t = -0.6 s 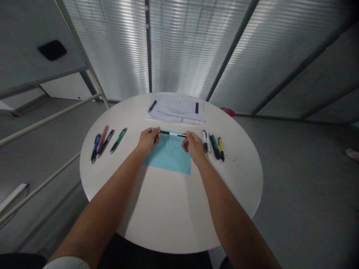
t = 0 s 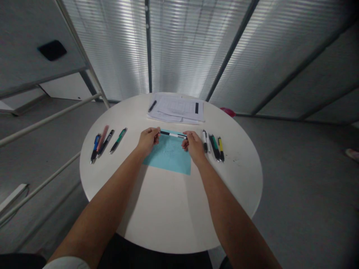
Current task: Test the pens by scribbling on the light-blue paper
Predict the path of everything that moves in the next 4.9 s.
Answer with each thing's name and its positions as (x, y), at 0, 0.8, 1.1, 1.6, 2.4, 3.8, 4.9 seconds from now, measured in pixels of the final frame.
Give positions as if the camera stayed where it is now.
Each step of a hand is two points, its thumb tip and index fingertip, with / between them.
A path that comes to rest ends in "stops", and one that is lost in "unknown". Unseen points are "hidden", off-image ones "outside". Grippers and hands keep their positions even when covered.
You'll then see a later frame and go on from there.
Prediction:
white pen with black grip: (173, 134) (174, 134) (173, 134) (173, 136) (176, 133) (190, 131) (184, 134)
right hand: (188, 131)/(183, 134) (182, 136)/(184, 133) (185, 132)/(182, 136) (184, 134)/(181, 136) (187, 132)/(186, 133) (204, 127)/(201, 133) (195, 128)/(195, 132)

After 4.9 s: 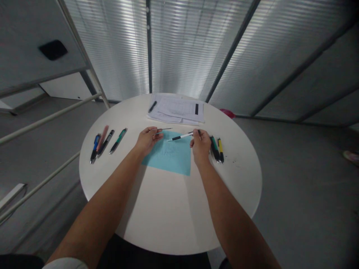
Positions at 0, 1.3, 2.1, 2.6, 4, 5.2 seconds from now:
thin ink refill: (164, 129) (170, 133) (175, 134) (171, 138) stops
small silver pen tip: (156, 131) (157, 132) hidden hidden hidden (168, 143)
left hand: (159, 130)/(156, 129) (165, 132)/(164, 132) (161, 130)/(160, 130) (163, 133)/(164, 132) (168, 143)/(168, 140) (147, 128)/(152, 126)
right hand: (195, 129)/(195, 133) (185, 141)/(182, 136) (186, 137)/(184, 137) (183, 141)/(181, 139) (176, 143)/(176, 142) (195, 136)/(194, 133)

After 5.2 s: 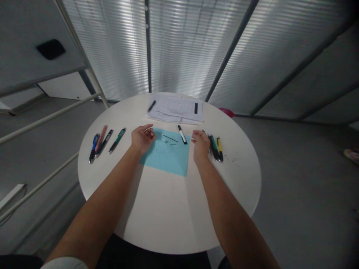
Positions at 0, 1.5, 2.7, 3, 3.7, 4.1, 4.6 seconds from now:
white pen with black grip: (182, 134) (183, 135) (183, 128) (174, 133) (176, 141) (183, 134) (185, 136)
left hand: (146, 127)/(151, 125) (149, 128)/(153, 126) (155, 131)/(157, 127) (162, 132)/(164, 129) (170, 135)/(170, 138) (166, 134)/(169, 135) (165, 136)/(167, 134)
right hand: (195, 135)/(194, 133) (184, 141)/(183, 137) (193, 133)/(192, 132) (186, 135)/(184, 133) (174, 142)/(172, 135) (183, 135)/(181, 131) (184, 138)/(183, 133)

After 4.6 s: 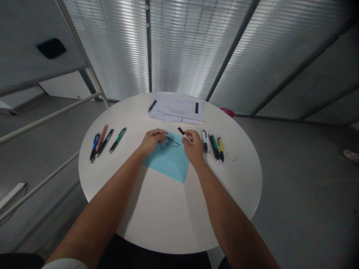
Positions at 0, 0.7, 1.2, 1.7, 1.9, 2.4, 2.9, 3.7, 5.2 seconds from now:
white pen with black grip: (185, 136) (183, 138) (179, 139) (178, 140) (178, 140) (176, 141) (177, 140) (178, 139) (183, 139)
right hand: (185, 138)/(184, 133) (183, 141)/(181, 136) (176, 139)/(174, 136) (177, 140)/(172, 133) (176, 140)/(171, 134) (175, 141)/(171, 136) (175, 140)/(172, 136) (176, 140)/(172, 135) (180, 141)/(177, 136)

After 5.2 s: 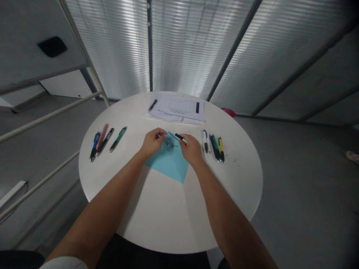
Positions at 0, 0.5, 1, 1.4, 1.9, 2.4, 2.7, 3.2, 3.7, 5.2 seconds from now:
thin ink refill: (170, 139) (167, 131) (162, 127) (161, 127) (161, 126) (163, 127) (166, 130) (180, 128) (175, 131) (174, 131)
small pen spring: (175, 146) (175, 146) (175, 146) (175, 146) (175, 146) (175, 146) (175, 146) (175, 146) (175, 146) (166, 130)
left hand: (164, 137)/(167, 135) (172, 135)/(171, 143) (167, 126)/(167, 130) (165, 124)/(163, 129) (166, 125)/(164, 129) (167, 125)/(165, 130) (173, 133)/(173, 137) (171, 145)/(172, 142) (169, 145)/(172, 144) (167, 131)/(167, 129)

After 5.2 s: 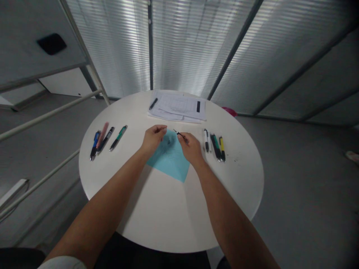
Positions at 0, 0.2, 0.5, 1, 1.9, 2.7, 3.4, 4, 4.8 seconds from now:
left hand: (167, 130)/(167, 128) (169, 130)/(169, 129) (170, 129)/(170, 131) (171, 130)/(170, 132) (169, 128)/(169, 131) (169, 129)/(168, 132) (171, 131)/(170, 133) (172, 132)/(170, 135) (174, 134)/(172, 137)

